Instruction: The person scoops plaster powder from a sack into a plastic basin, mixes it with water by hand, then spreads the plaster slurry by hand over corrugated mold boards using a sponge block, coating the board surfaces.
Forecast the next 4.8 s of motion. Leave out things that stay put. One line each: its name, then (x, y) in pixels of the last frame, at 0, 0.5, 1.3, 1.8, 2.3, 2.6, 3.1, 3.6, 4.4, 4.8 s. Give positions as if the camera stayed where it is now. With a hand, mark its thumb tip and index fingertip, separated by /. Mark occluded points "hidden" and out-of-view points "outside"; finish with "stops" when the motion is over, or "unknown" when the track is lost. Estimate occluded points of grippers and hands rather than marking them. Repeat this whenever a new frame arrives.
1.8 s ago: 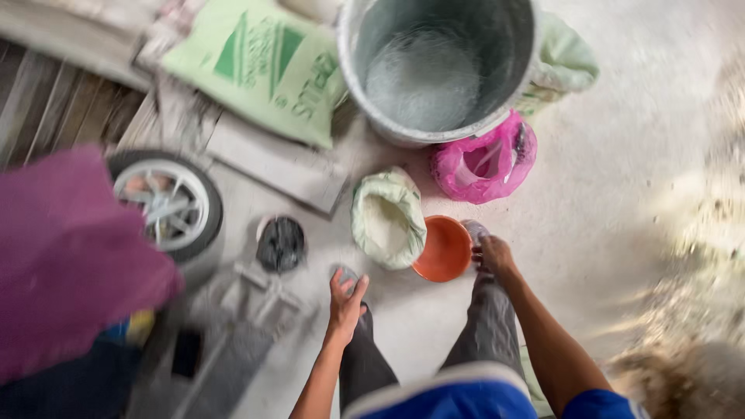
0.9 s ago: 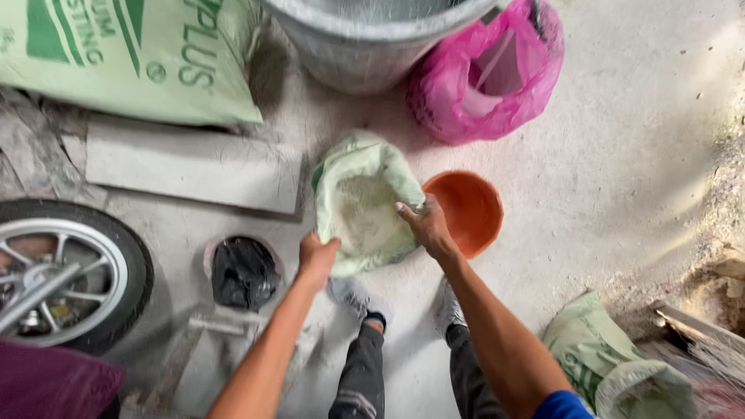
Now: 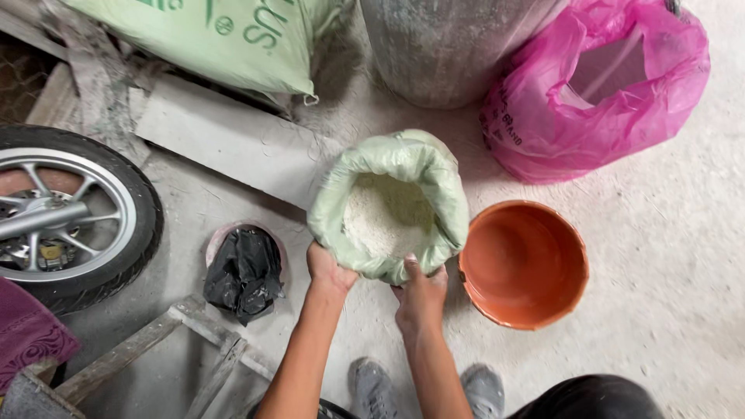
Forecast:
open light green plaster sack: (389, 207) (404, 205) (409, 194) (404, 191) (408, 202) (405, 212) (405, 222) (411, 214) stops
left hand: (326, 220)/(344, 204) (346, 190)/(332, 187) (394, 157)/(380, 124) (362, 233)/(359, 225) (377, 239)/(369, 236) (395, 245)/(386, 233) (394, 257)/(380, 248) (428, 257)/(420, 257) (420, 259)/(418, 255) (428, 250)/(423, 251)
right hand: (432, 248)/(422, 239) (465, 235)/(501, 229) (406, 200)/(413, 185) (347, 176)/(359, 173) (372, 223)/(375, 202) (383, 227)/(382, 218) (393, 233)/(397, 234) (459, 180)/(427, 191) (537, 223)/(525, 222) (551, 207)/(561, 212)

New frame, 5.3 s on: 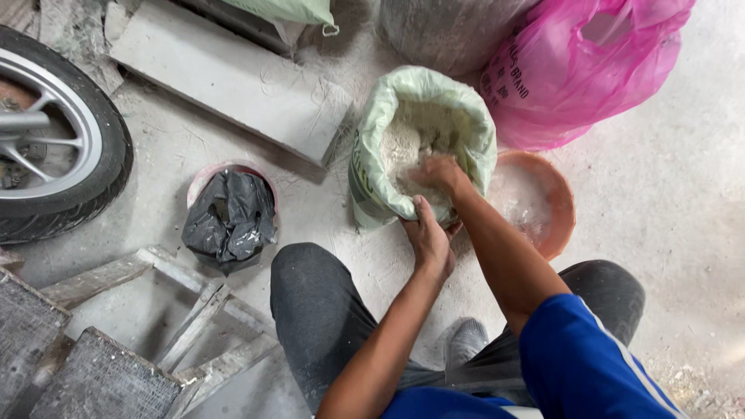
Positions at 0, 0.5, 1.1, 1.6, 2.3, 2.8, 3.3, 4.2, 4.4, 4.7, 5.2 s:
left hand: (418, 198)/(406, 196) (416, 201)/(406, 199) (419, 198)/(408, 199) (408, 183)/(411, 185) (412, 199)/(410, 191) (388, 178)/(366, 193) (380, 154)/(376, 153) (385, 156)/(381, 153) (385, 157)/(371, 156) (383, 157)/(368, 159) (385, 154)/(376, 155)
right hand: (398, 175)/(417, 168) (379, 185)/(385, 178) (391, 172)/(383, 184) (494, 127)/(461, 127) (510, 170)/(489, 184) (506, 175)/(523, 161) (377, 164)/(386, 155) (538, 155)/(505, 159) (538, 179)/(513, 183) (513, 201)/(508, 209) (434, 151)/(440, 149)

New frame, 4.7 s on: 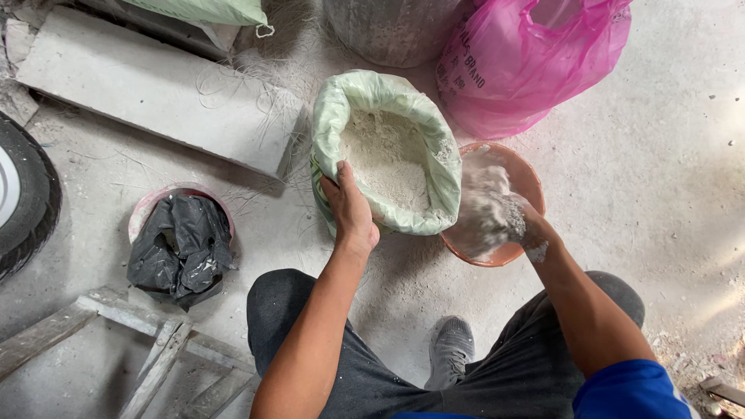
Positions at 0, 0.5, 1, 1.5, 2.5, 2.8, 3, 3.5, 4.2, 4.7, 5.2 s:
left hand: (341, 164)/(327, 165) (343, 160)/(336, 160) (341, 161)/(340, 157) (345, 158)/(345, 155) (343, 156)/(343, 154) (340, 155)/(333, 160) (335, 155)/(332, 158) (331, 156)/(328, 152) (342, 153)/(347, 152) (339, 153)/(332, 150) (335, 154)/(334, 152)
right hand: (482, 190)/(478, 198) (395, 150)/(401, 146) (379, 187)/(389, 182) (402, 151)/(389, 157) (484, 188)/(480, 191) (493, 192)/(505, 200) (468, 145)/(472, 152) (350, 182)/(353, 165) (435, 133)/(401, 138) (492, 170)/(472, 175) (481, 185)/(483, 177)

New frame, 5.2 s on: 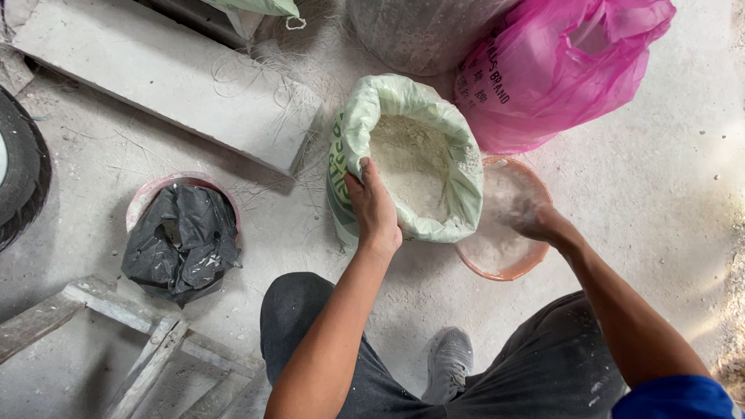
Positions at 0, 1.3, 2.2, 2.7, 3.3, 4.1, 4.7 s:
left hand: (364, 161)/(358, 158) (368, 159)/(371, 158) (358, 160)/(349, 160) (359, 161)/(352, 157) (360, 163)/(354, 162) (366, 165)/(356, 161) (358, 167)/(342, 176)
right hand: (496, 202)/(498, 195) (406, 178)/(402, 188) (491, 208)/(492, 207) (500, 176)/(503, 172) (368, 190)/(359, 166) (479, 205)/(478, 186) (498, 213)/(497, 209)

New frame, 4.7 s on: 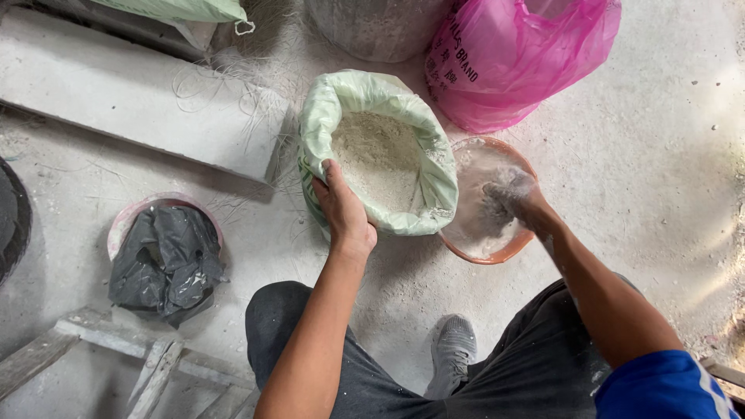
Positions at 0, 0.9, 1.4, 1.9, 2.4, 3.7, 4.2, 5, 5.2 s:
open light green plaster sack: (378, 152) (374, 151) (374, 156) (370, 154) (372, 155) (354, 154) (345, 166) stops
orange plastic basin: (489, 200) (489, 200) (489, 200) (489, 200) (489, 200) (489, 200) (489, 204) (509, 278) (576, 375)
left hand: (328, 165)/(318, 175) (323, 167)/(320, 171) (330, 161)/(330, 156) (326, 162)/(317, 165) (318, 162)/(311, 165) (344, 206)/(325, 208) (433, 232)/(410, 227) (432, 280)/(423, 278) (456, 356)/(440, 350)
right hand: (485, 192)/(484, 188) (358, 154)/(358, 141) (376, 189)/(367, 193) (466, 153)/(439, 153) (486, 192)/(469, 191) (412, 139)/(420, 133) (488, 161)/(493, 163) (541, 281)/(545, 284) (600, 370)/(605, 375)

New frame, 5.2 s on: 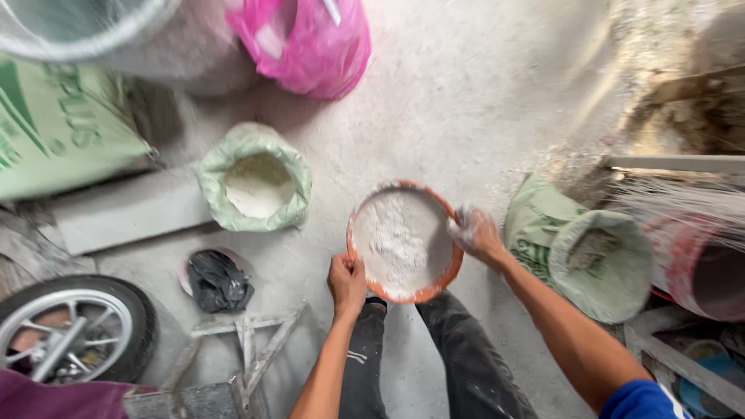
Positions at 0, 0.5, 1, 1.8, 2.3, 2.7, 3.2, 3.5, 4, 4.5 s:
orange plastic basin: (404, 241) outside outside outside outside stops
left hand: (359, 257)/(352, 258) (438, 389)/(420, 377) outside outside outside outside outside (730, 400)/(705, 394) outside outside
right hand: (450, 222)/(459, 221) outside/(631, 409) outside outside outside outside outside/(688, 397) outside outside outside

